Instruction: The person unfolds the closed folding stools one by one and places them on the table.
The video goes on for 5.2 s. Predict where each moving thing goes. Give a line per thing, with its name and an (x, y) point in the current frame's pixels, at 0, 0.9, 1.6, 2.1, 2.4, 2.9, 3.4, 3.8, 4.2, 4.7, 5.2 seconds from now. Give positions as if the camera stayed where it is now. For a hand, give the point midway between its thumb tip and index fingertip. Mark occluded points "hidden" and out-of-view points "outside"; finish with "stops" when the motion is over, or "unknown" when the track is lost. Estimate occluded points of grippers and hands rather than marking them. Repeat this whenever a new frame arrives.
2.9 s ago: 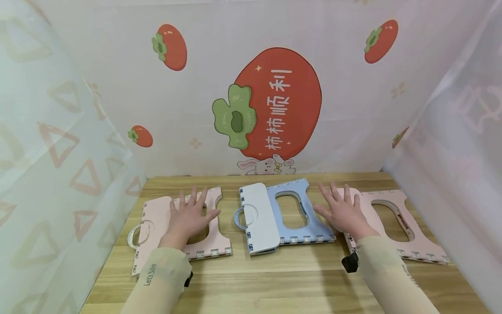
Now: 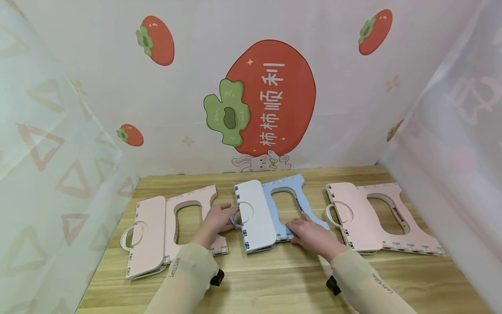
blue and white folding stool: (276, 213) (276, 212) (276, 212) (276, 213) (276, 213) (274, 211) (272, 210) (270, 209) (268, 208) stops
left hand: (230, 207) (230, 211) (230, 212) (232, 214) (232, 213) (231, 210) (230, 206) (227, 204) (225, 202) (224, 197) (222, 196)

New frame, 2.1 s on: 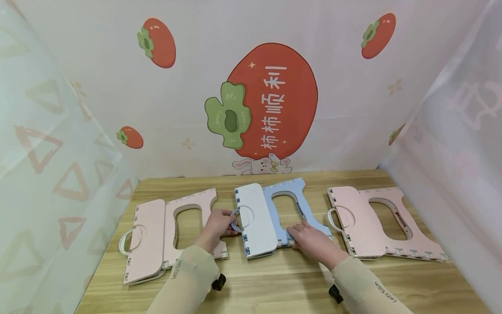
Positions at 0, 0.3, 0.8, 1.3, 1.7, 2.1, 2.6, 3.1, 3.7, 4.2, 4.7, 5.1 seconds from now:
blue and white folding stool: (277, 217) (277, 217) (275, 215) (273, 214) (271, 213) (269, 212) (267, 211) (266, 211) (266, 210) (265, 208) stops
left hand: (233, 218) (232, 217) (232, 214) (231, 210) (228, 207) (226, 206) (224, 201) (223, 199) (224, 197) (224, 194) (224, 193) (225, 189)
right hand: (287, 239) (287, 239) (287, 238) (285, 237) (282, 238) (280, 239) (278, 239) (277, 238) stops

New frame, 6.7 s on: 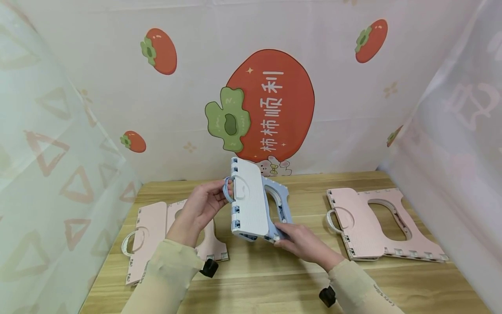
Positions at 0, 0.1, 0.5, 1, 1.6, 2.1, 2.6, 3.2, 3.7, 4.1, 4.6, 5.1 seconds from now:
left hand: (225, 183) (225, 182) (228, 178) (232, 174) (236, 171) (237, 170) (239, 168) (245, 165) (250, 163) (253, 161) (253, 157) (244, 158)
right hand: (269, 235) (269, 235) (269, 235) (266, 236) (265, 238) (264, 237) (262, 235) (261, 233) (261, 233) (262, 231) (261, 227) (261, 227)

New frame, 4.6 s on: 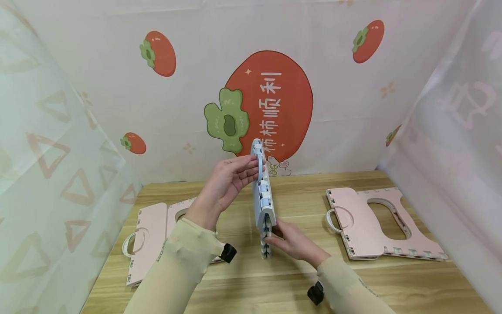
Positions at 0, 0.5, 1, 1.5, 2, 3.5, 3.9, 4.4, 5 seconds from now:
left hand: (252, 158) (243, 159) (233, 177) (237, 199) (247, 213) (255, 223) (258, 225) stops

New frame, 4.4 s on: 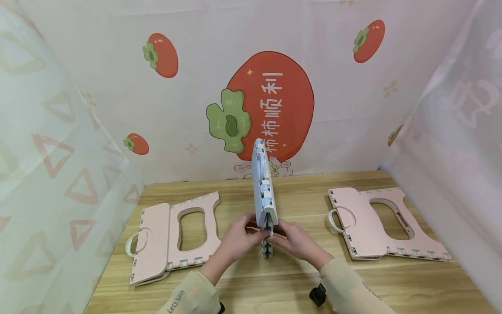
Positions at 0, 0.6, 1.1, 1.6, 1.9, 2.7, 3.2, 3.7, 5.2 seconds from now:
left hand: (263, 225) (260, 226) (257, 226) (255, 227) (253, 226) (250, 226) (248, 226) (247, 227) (244, 229)
right hand: (261, 231) (263, 231) (266, 229) (268, 227) (270, 228) (276, 228) (278, 227) (281, 227) (287, 226)

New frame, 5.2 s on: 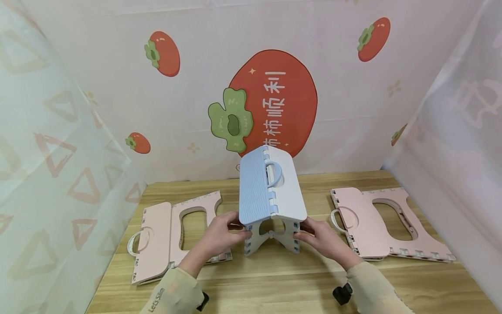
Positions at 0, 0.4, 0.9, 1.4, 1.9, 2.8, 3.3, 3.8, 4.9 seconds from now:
left hand: (246, 229) (245, 230) (244, 230) (244, 230) (243, 230) (227, 196) (240, 187) (251, 184) (259, 188)

